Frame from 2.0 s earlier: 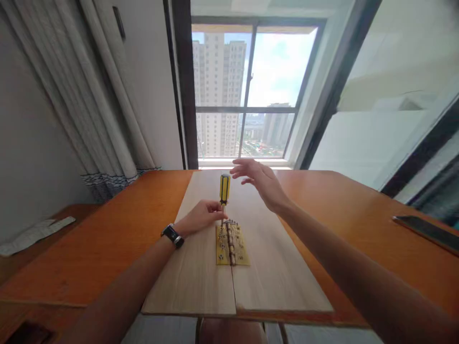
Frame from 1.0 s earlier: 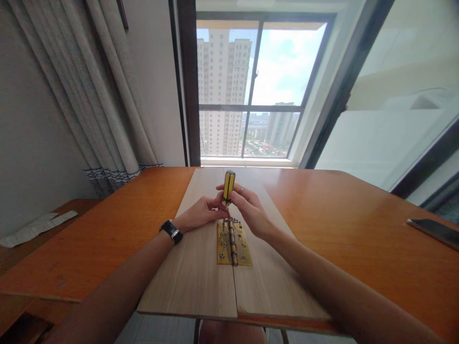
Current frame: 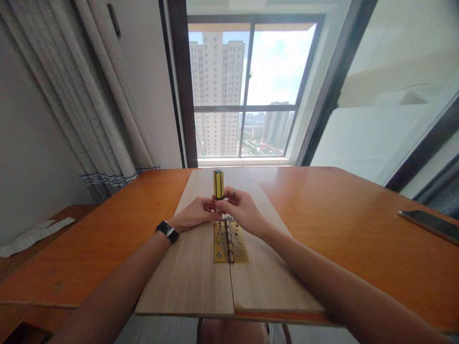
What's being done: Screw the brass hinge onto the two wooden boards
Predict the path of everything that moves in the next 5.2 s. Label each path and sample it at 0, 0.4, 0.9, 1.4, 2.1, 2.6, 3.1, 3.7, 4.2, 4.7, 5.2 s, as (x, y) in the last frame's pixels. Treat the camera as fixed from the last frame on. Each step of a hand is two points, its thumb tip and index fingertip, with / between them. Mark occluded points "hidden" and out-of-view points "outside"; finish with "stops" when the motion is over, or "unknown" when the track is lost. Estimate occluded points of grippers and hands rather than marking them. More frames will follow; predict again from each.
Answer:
right hand: (214, 205)/(214, 203) (217, 200)/(213, 203) (219, 198)/(214, 205) (218, 201)/(214, 205) (216, 202)/(215, 203) (221, 198)/(219, 206) (213, 205)/(222, 197) (212, 207)/(219, 199) (219, 198)/(215, 204) (215, 200)/(218, 200) (213, 204)/(218, 198)

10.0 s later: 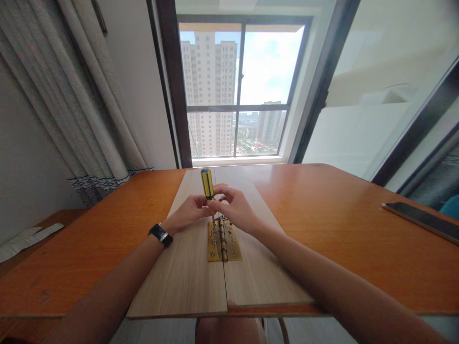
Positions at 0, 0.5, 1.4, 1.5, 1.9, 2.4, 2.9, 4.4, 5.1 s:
yellow and black screwdriver: (209, 191) (214, 188) (211, 188) (209, 189) (210, 188) (209, 188) (217, 185) (220, 184) (223, 181)
left hand: (220, 212)/(219, 210) (215, 207)/(217, 211) (216, 210)/(217, 209) (217, 210)/(218, 206) (218, 211)/(219, 207) (218, 213)/(219, 206) (221, 213)/(220, 215) (221, 213)/(221, 216) (219, 220)/(224, 220)
right hand: (207, 204)/(208, 199) (213, 196)/(210, 202) (213, 193)/(210, 203) (210, 197)/(207, 195) (213, 196)/(208, 199) (209, 197)/(208, 194) (218, 189)/(214, 195) (221, 187)/(215, 178) (222, 186)/(221, 170)

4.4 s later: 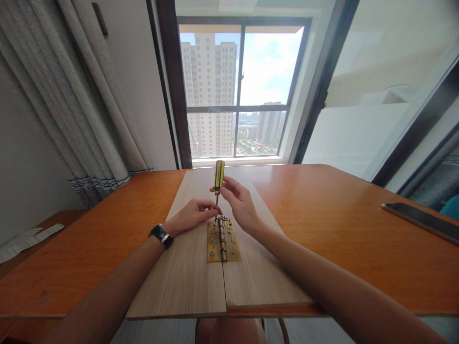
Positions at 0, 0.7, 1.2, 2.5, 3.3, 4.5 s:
yellow and black screwdriver: (219, 184) (223, 182) (236, 174) (235, 176) stops
small metal screw: (215, 221) (215, 219) (218, 205) (217, 213) stops
left hand: (220, 213)/(221, 217) (218, 221)/(223, 221) (216, 212)/(221, 206) (215, 213)/(217, 214) stops
right hand: (220, 188)/(215, 179) (221, 187)/(220, 171) (234, 178)/(235, 166) (233, 178)/(235, 166) stops

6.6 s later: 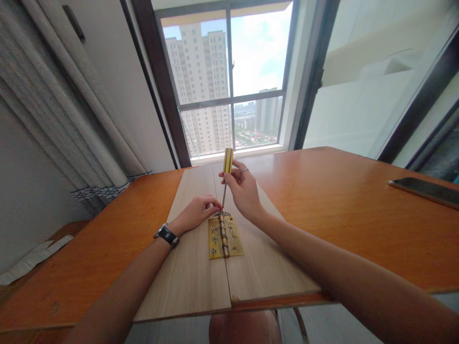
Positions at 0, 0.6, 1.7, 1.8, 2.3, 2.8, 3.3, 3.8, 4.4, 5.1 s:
yellow and black screwdriver: (227, 171) (225, 173) (206, 190) (205, 191) (210, 191) (207, 191) stops
left hand: (221, 209)/(222, 213) (215, 206)/(216, 209) (213, 215)/(218, 210) (211, 219)/(216, 216) (217, 219)/(216, 219) (217, 222)/(211, 220) (217, 221)/(213, 215) (218, 223)/(212, 221) stops
right hand: (224, 173)/(226, 161) (223, 175)/(224, 162) (204, 197)/(201, 186) (204, 198)/(199, 191) (200, 202)/(197, 193) (199, 205)/(195, 196) (200, 198)/(197, 189) (198, 200)/(200, 198) (194, 193)/(196, 186) (191, 176)/(186, 169)

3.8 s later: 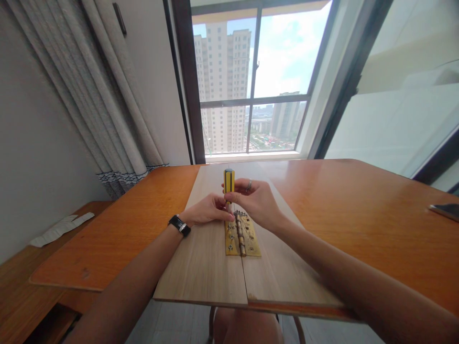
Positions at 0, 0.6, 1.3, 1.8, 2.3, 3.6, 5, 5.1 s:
right hand: (223, 196)/(224, 195) (221, 188)/(222, 183) (222, 172)/(216, 165) (206, 156)/(215, 174) (203, 159)/(214, 176) (221, 180)/(220, 183) (219, 189)/(220, 184) (217, 193)/(221, 187)

